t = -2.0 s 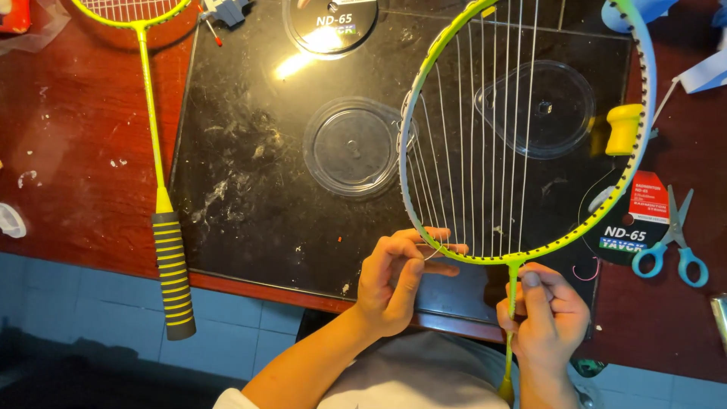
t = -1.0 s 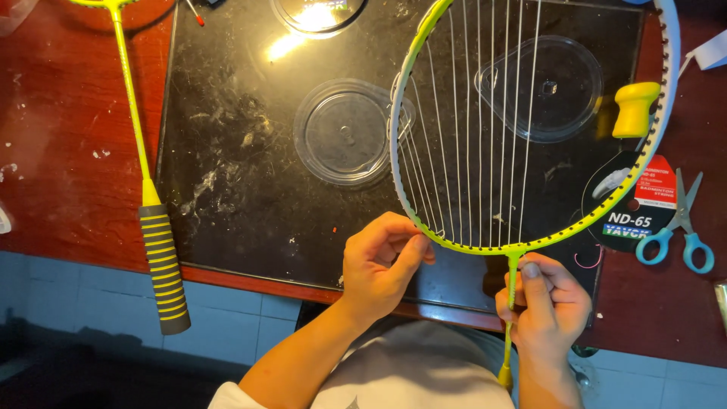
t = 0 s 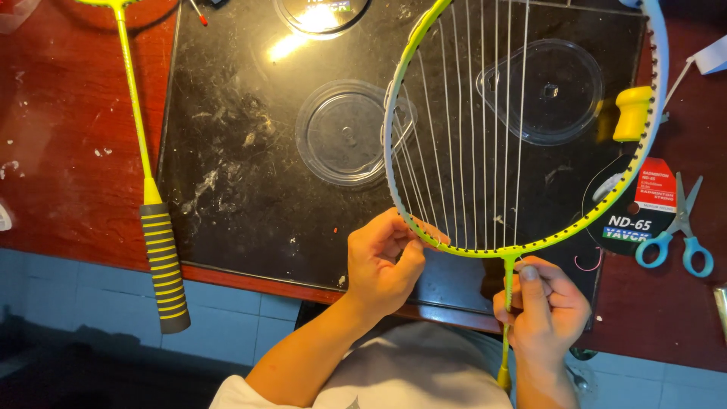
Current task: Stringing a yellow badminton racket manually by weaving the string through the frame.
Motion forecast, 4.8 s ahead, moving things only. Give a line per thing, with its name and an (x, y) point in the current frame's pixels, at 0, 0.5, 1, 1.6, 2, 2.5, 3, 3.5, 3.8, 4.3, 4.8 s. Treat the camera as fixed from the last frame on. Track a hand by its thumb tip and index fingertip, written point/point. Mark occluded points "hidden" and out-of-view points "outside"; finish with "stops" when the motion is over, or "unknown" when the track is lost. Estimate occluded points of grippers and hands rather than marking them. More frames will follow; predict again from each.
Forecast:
white racket string: (417, 195) (415, 198) (419, 192) (415, 192) (413, 191) (421, 188) (424, 189) (418, 188) (415, 186) (416, 187) (424, 180)
left hand: (422, 240)/(429, 233) (413, 244)/(425, 238) (418, 234)/(421, 229) (419, 235)/(422, 234) (406, 230)/(412, 229) (412, 232)/(417, 225) (413, 238)/(419, 230) (420, 247)/(430, 238) (410, 243)/(412, 235) (395, 237)/(395, 234) (411, 235)/(417, 217)

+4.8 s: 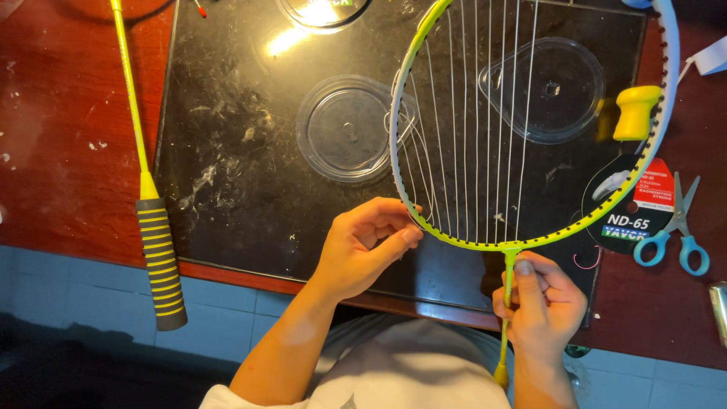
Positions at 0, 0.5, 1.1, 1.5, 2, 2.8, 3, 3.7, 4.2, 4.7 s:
white racket string: (425, 176) (425, 167) (436, 153) (444, 164) (441, 164) (422, 181) stops
left hand: (411, 232)/(417, 213) (428, 228)/(425, 220) (417, 205)/(406, 177) (426, 225)/(415, 206) (425, 226)/(429, 206) (423, 269)/(416, 266) (446, 274)/(446, 271) (445, 277)/(446, 275) (431, 269)/(434, 263) (434, 273)/(431, 266)

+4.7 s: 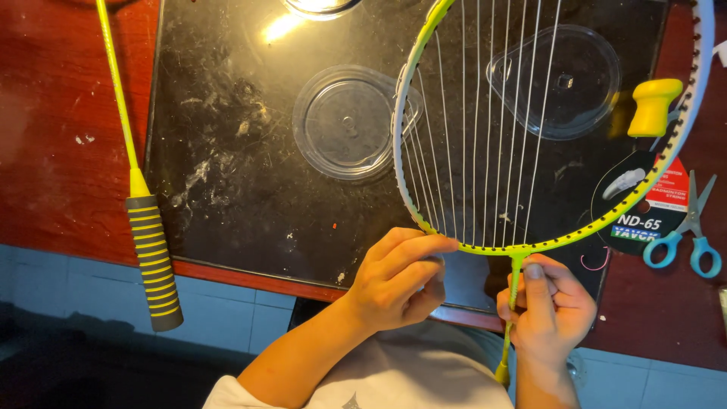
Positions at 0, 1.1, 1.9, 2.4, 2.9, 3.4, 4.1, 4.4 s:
yellow and white partly strung badminton racket: (518, 251) (512, 250) (512, 250) (508, 248) stops
white racket string: (421, 182) (429, 167) (421, 172) stops
left hand: (438, 276)/(435, 271) (414, 246)/(425, 228) (400, 242)/(403, 234) (425, 238)/(425, 226) (499, 254)/(474, 259) (491, 250)/(477, 251) (484, 247)/(477, 247) (476, 246)/(470, 244)

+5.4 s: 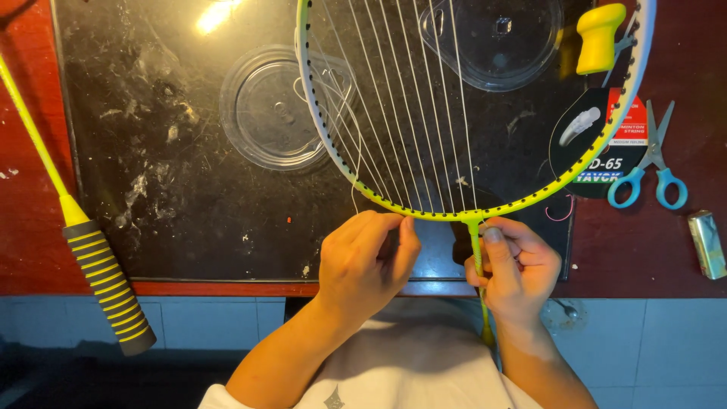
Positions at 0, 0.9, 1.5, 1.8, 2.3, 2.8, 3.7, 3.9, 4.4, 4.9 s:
yellow and white partly strung badminton racket: (473, 217) (476, 217) (477, 215) (479, 216) (483, 214) (481, 214) (485, 215) stops
white racket string: (359, 148) (360, 147) (359, 142) (363, 138) (422, 142) (411, 138) (360, 162) (361, 155) (357, 153) (353, 162)
left hand: (412, 222)/(404, 222) (399, 217)/(395, 216) (391, 209)/(385, 208) (361, 223)/(363, 214) (336, 210)/(330, 189) (390, 211)/(385, 192) (373, 256)/(370, 230) (402, 262)/(399, 250) (411, 260)/(397, 255) (360, 269)/(352, 269)
right hand: (494, 234)/(487, 227) (498, 234)/(490, 227) (498, 233)/(489, 229) (499, 233)/(491, 229) (502, 231)/(493, 228) (501, 231)/(492, 227) (503, 229)/(495, 227) stops

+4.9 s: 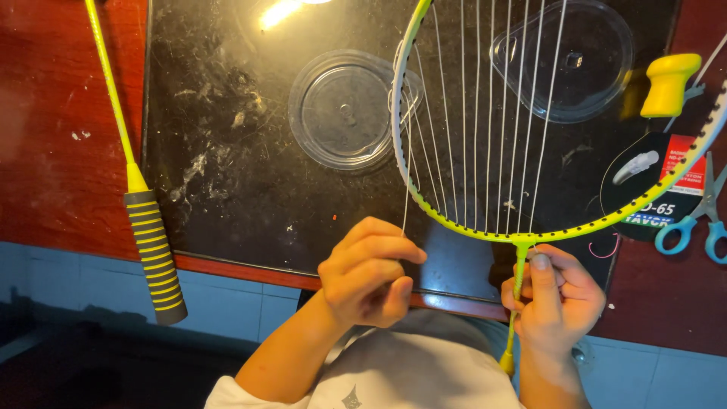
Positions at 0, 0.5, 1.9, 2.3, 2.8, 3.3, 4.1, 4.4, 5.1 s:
white racket string: (409, 170) (422, 158) (433, 143) (425, 139) (420, 139) (421, 139) (458, 139) (429, 170) (422, 168)
left hand: (401, 275)/(395, 275) (368, 209)/(375, 182) (439, 204)/(439, 191) (438, 199)/(437, 188) (433, 199)/(432, 188) (431, 199)/(432, 188) (421, 223)/(420, 215) (431, 261)/(433, 252) (431, 273)/(434, 260)

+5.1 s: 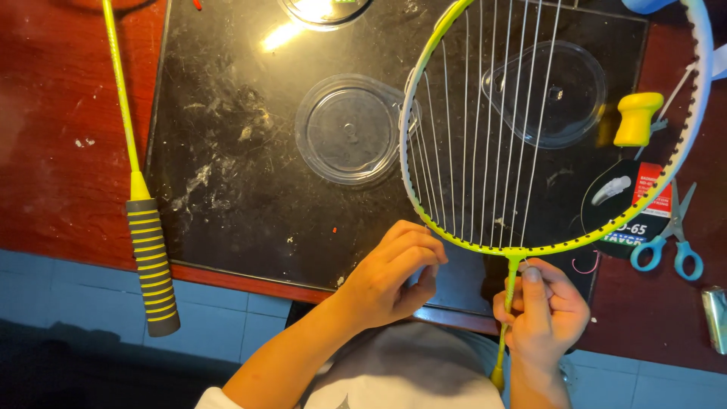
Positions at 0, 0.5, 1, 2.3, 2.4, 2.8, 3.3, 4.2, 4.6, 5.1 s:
yellow and white partly strung badminton racket: (515, 253) (508, 250) (514, 252) (524, 253) (528, 252) (532, 248) (535, 249) (531, 251) (530, 249) (524, 248)
white racket string: (424, 180) (417, 170) (421, 178) (454, 176) (451, 172) stops
left hand: (432, 279)/(436, 266) (420, 229)/(415, 226) (424, 240)/(422, 239) (445, 255)/(440, 243) (445, 254)/(442, 243) (443, 244)/(441, 228) (446, 241)/(444, 223) (443, 238)/(442, 228) (445, 242)/(439, 234) (441, 238)/(435, 231)
right hand: (535, 271)/(524, 267) (529, 271)/(520, 264) (535, 272)/(525, 266) (535, 264)/(526, 265) (540, 264)/(530, 261) (541, 258)/(528, 263) (543, 263)/(533, 266) (541, 264)/(528, 262) (539, 262)/(529, 265) (533, 260)/(522, 263)

